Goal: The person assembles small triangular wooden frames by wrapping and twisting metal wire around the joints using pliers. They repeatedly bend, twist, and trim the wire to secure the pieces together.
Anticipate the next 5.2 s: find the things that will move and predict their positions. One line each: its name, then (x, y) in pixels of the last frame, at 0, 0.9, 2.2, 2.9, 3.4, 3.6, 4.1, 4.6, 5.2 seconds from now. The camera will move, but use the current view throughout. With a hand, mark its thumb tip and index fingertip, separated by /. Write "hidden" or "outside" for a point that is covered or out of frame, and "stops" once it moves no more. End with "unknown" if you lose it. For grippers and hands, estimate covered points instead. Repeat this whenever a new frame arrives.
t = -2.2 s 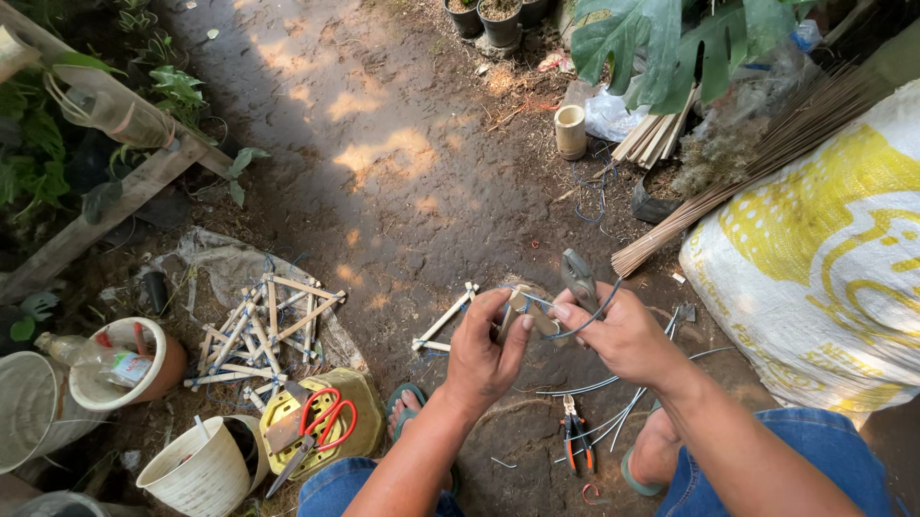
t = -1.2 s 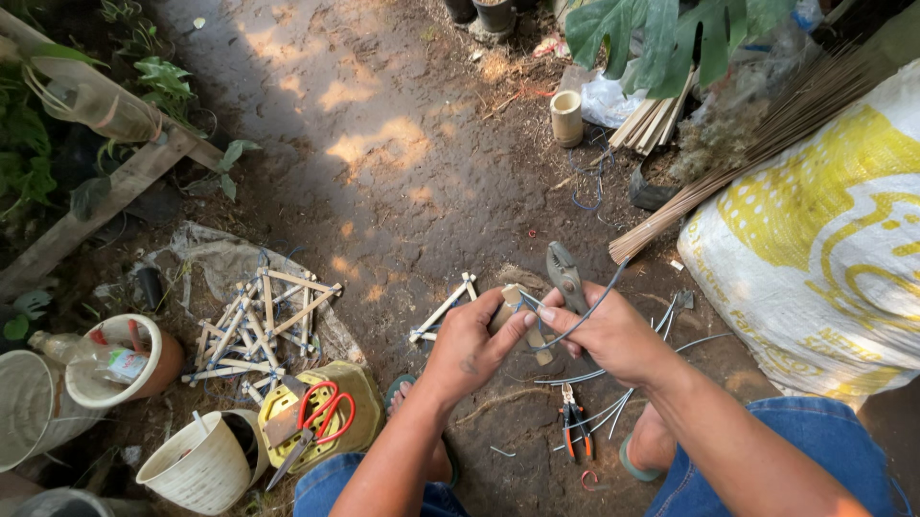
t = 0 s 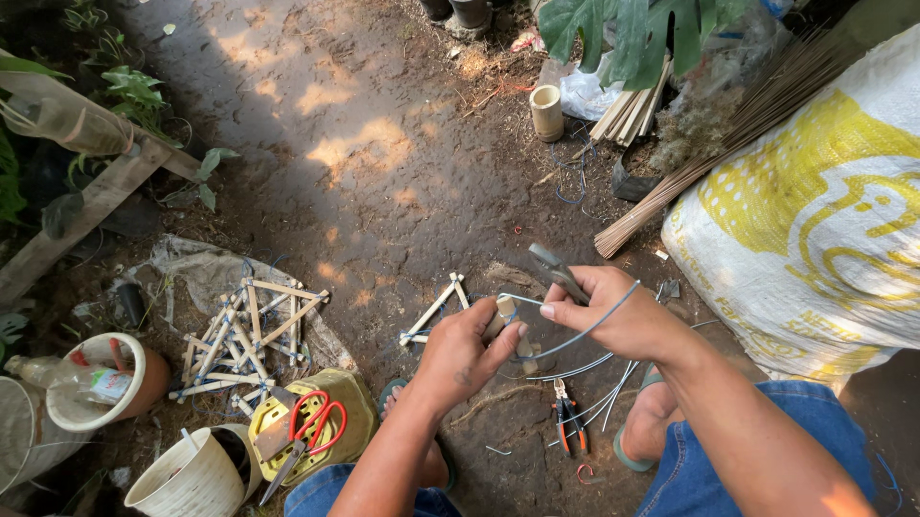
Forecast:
small triangular wooden frame: (512, 326) (510, 315) (479, 288) (443, 277) (465, 282) (478, 282) (488, 280) (485, 286) (482, 287)
gray metal pliers: (556, 273) (554, 261) (536, 295) (561, 298) (569, 286) (560, 294) (558, 296) (535, 316) (517, 312)
bent metal wire: (591, 327) (575, 305) (465, 233) (480, 239) (478, 238) (470, 238) (497, 229) (475, 243) (490, 264)
left hand: (523, 330)/(494, 330) (515, 312)/(498, 290) (458, 275)/(462, 280) (410, 268)/(424, 270) (435, 266)/(451, 271) (452, 268)/(466, 270) (470, 271)/(479, 271) (473, 278)/(477, 277) (477, 284)/(468, 273)
right hand: (544, 312)/(554, 316) (539, 295)/(549, 299) (506, 310)/(508, 304) (529, 309)/(521, 309) (533, 296)/(527, 294) (523, 303)/(519, 301) (523, 310)/(523, 305) (509, 315)/(508, 309) (499, 322)/(503, 313)

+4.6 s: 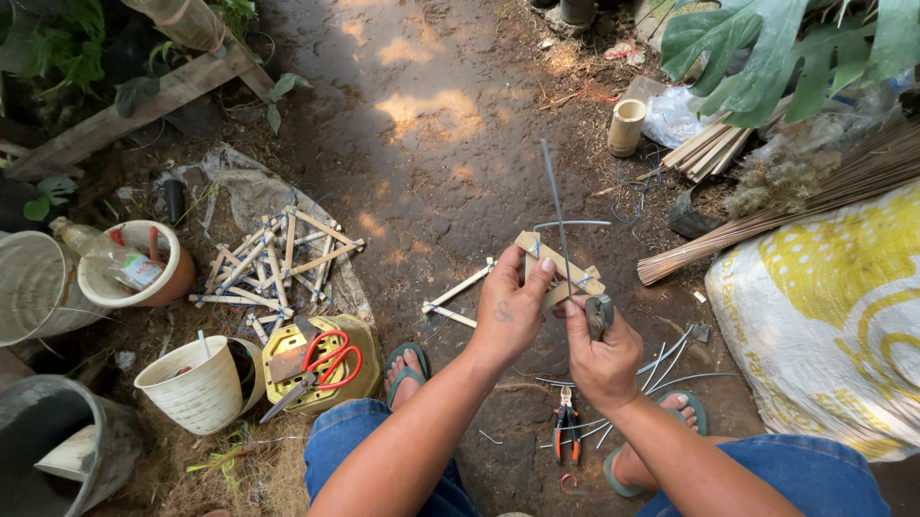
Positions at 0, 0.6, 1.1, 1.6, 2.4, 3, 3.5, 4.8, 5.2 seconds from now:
small triangular wooden frame: (558, 271) (555, 271) (556, 273) (561, 282) (564, 283) (564, 285) (560, 286) (565, 305) (540, 282)
gray metal pliers: (598, 314) (580, 306) (643, 310) (608, 300) (603, 302) (613, 301) (625, 322) (588, 333) (657, 294)
bent metal wire: (561, 227) (569, 252) (630, 244) (621, 257) (613, 256) (623, 257) (621, 279) (626, 318) (586, 261)
left hand: (549, 259)/(550, 261) (552, 267)/(544, 253) (551, 269)/(551, 263) (561, 288)/(552, 278) (561, 296)/(558, 281) (579, 317)/(551, 287) (557, 322)/(533, 288) (550, 344)/(537, 308) (537, 320)/(518, 272)
right hand: (572, 306)/(572, 300) (560, 310)/(565, 303) (610, 299)/(606, 295) (585, 304)/(582, 297) (581, 304)/(579, 295) (588, 303)/(582, 292) (610, 333)/(604, 299) (613, 344)/(597, 311) (654, 307)/(624, 289)

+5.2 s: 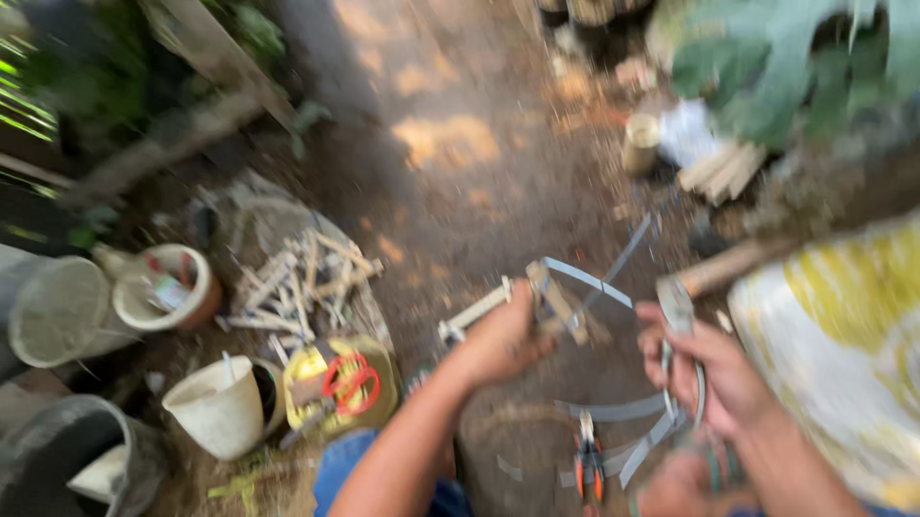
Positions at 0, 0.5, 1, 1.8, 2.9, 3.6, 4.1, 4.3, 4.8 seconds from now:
small triangular wooden frame: (558, 304) (556, 294) (560, 304) (566, 314) (569, 328) (562, 323) (519, 288) (535, 289) (579, 319)
gray metal pliers: (677, 319) (666, 308) (608, 340) (597, 353) (595, 368) (590, 358) (620, 332) (737, 280) (674, 281)
bent metal wire: (604, 284) (595, 263) (609, 283) (608, 300) (597, 307) (585, 297) (542, 256) (565, 264) (622, 304)
left hand: (554, 342)/(536, 294) (554, 324)/(536, 289) (555, 343)/(540, 306) (560, 361)/(547, 322) (555, 381)/(546, 344) (546, 368)/(539, 335) (528, 320)/(506, 287) (541, 325)/(524, 290) (580, 353)/(564, 317)
right hand: (674, 332)/(643, 313) (662, 343)/(643, 300) (644, 363)/(603, 302) (633, 370)/(591, 321) (638, 390)/(585, 343) (625, 377)/(578, 330) (653, 358)/(622, 318) (707, 292)/(676, 286) (647, 285)/(621, 294)

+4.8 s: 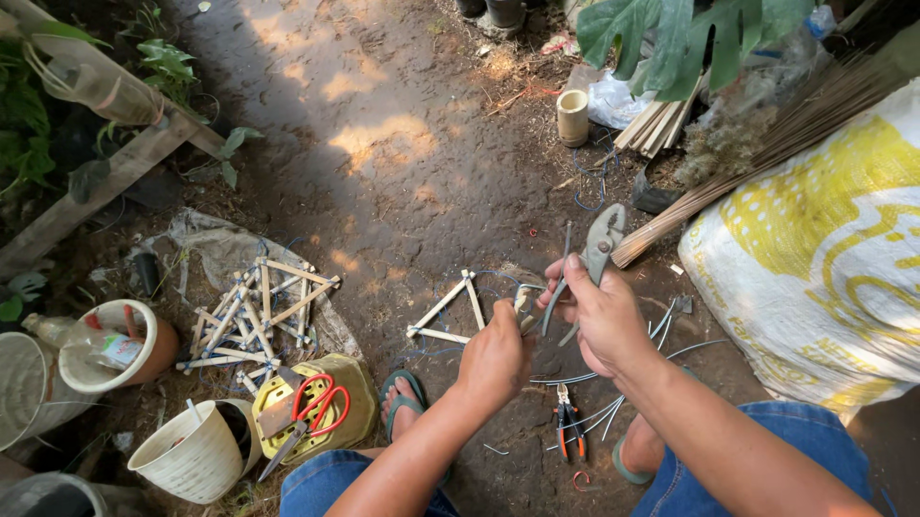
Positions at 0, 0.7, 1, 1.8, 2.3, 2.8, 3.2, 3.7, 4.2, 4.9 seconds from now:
small triangular wooden frame: (523, 306) (523, 297) (521, 293) (507, 294) (504, 294) (511, 291) (495, 276) (470, 274) (453, 245) (435, 234)
gray metal pliers: (598, 251) (588, 252) (591, 262) (556, 294) (533, 295) (529, 292) (540, 286) (555, 288) (561, 297) (578, 271)
bent metal wire: (558, 283) (556, 284) (555, 284) (524, 271) (508, 261) (511, 255) (510, 257) (514, 272) (516, 286) (522, 272)
left hand: (531, 338)/(509, 307) (536, 312)/(515, 311) (532, 305)/(514, 301) (523, 304)/(515, 311) (524, 307)/(523, 296) (527, 323)/(489, 276) (496, 295)/(474, 267) (454, 275)/(458, 257) (451, 270)/(443, 242) (439, 258)/(434, 241)
right hand: (574, 261)/(553, 275) (564, 267)/(546, 287) (563, 279)/(546, 301) (537, 300)/(531, 282) (529, 308)/(523, 296) (531, 301)/(528, 284) (532, 300)/(529, 288) (548, 302)/(546, 302) (563, 311)/(563, 307) (567, 293)/(555, 282)

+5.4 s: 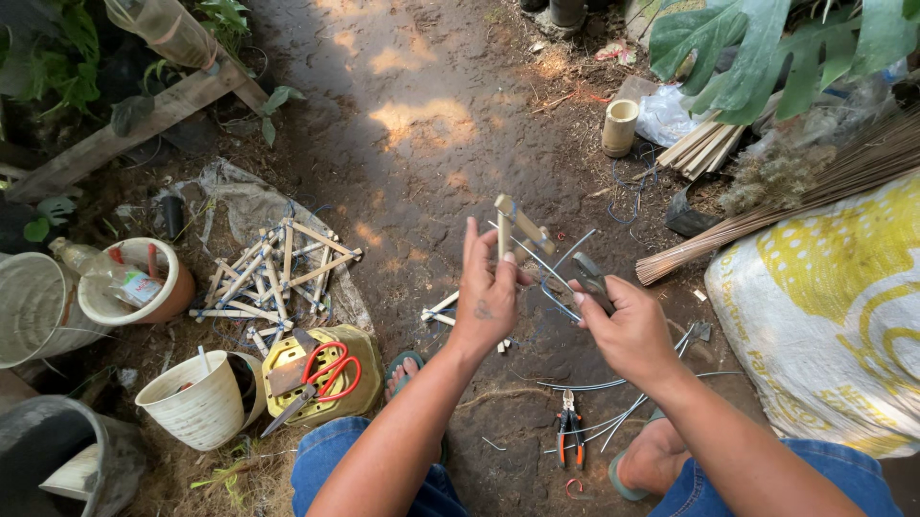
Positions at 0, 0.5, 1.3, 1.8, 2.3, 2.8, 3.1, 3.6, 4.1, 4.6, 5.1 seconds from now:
small triangular wooden frame: (516, 236) (521, 243) (512, 243) (525, 246) (528, 251) (543, 266) (556, 278) (590, 328) (586, 330) (585, 324) (590, 320)
gray metal pliers: (591, 281) (581, 286) (592, 284) (594, 276) (610, 261) (602, 270) (614, 263) (625, 257) (608, 256) (610, 253) (645, 256)
bent metal wire: (552, 274) (548, 273) (550, 278) (559, 271) (562, 305) (567, 315) (576, 319) (569, 273) (562, 281) (562, 280) (573, 266)
left hand: (506, 256)/(501, 227) (512, 261)/(505, 235) (496, 257)/(507, 249) (504, 253)/(513, 251) (510, 258)/(521, 251) (518, 269)/(530, 263) (533, 279)/(543, 274) (564, 318)/(573, 318) (591, 352)/(572, 335) (595, 354)/(577, 341) (573, 326)/(562, 303)
right hand: (577, 296)/(571, 289) (570, 295)/(569, 290) (573, 293)/(571, 283) (581, 286)/(581, 280) (585, 293)/(577, 253) (577, 306)/(575, 267) (594, 276)/(582, 272) (598, 265)/(590, 269) (588, 262)/(583, 270) (586, 265)/(586, 272) (611, 253)/(602, 252)

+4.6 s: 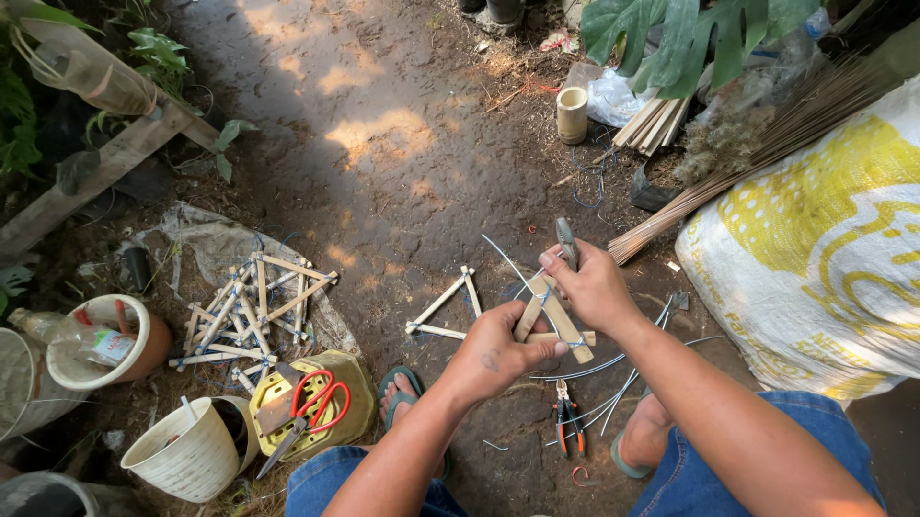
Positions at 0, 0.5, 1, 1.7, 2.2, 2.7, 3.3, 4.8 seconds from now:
small triangular wooden frame: (551, 319) (556, 313) (545, 303) (511, 278) (482, 270) (513, 278) (478, 271) (508, 292)
gray metal pliers: (566, 244) (597, 244) (596, 248) (578, 271) (552, 298) (570, 302) (573, 260) (557, 278)
bent metal wire: (523, 279) (531, 263) (535, 255) (505, 233) (470, 234) (495, 247) (495, 242) (457, 248)
left hand: (563, 347)/(545, 336) (540, 322)/(527, 301) (538, 321)/(545, 317) (506, 294)/(513, 290) (480, 285)/(488, 274) (517, 295)/(511, 293) (470, 288)/(493, 288) (514, 305)/(500, 263)
right hand: (545, 260)/(547, 266) (565, 245)/(557, 245) (567, 258)/(552, 231) (570, 294)/(552, 278) (538, 318)/(524, 307) (535, 310)/(537, 306) (550, 274)/(539, 242) (534, 313)/(529, 293)

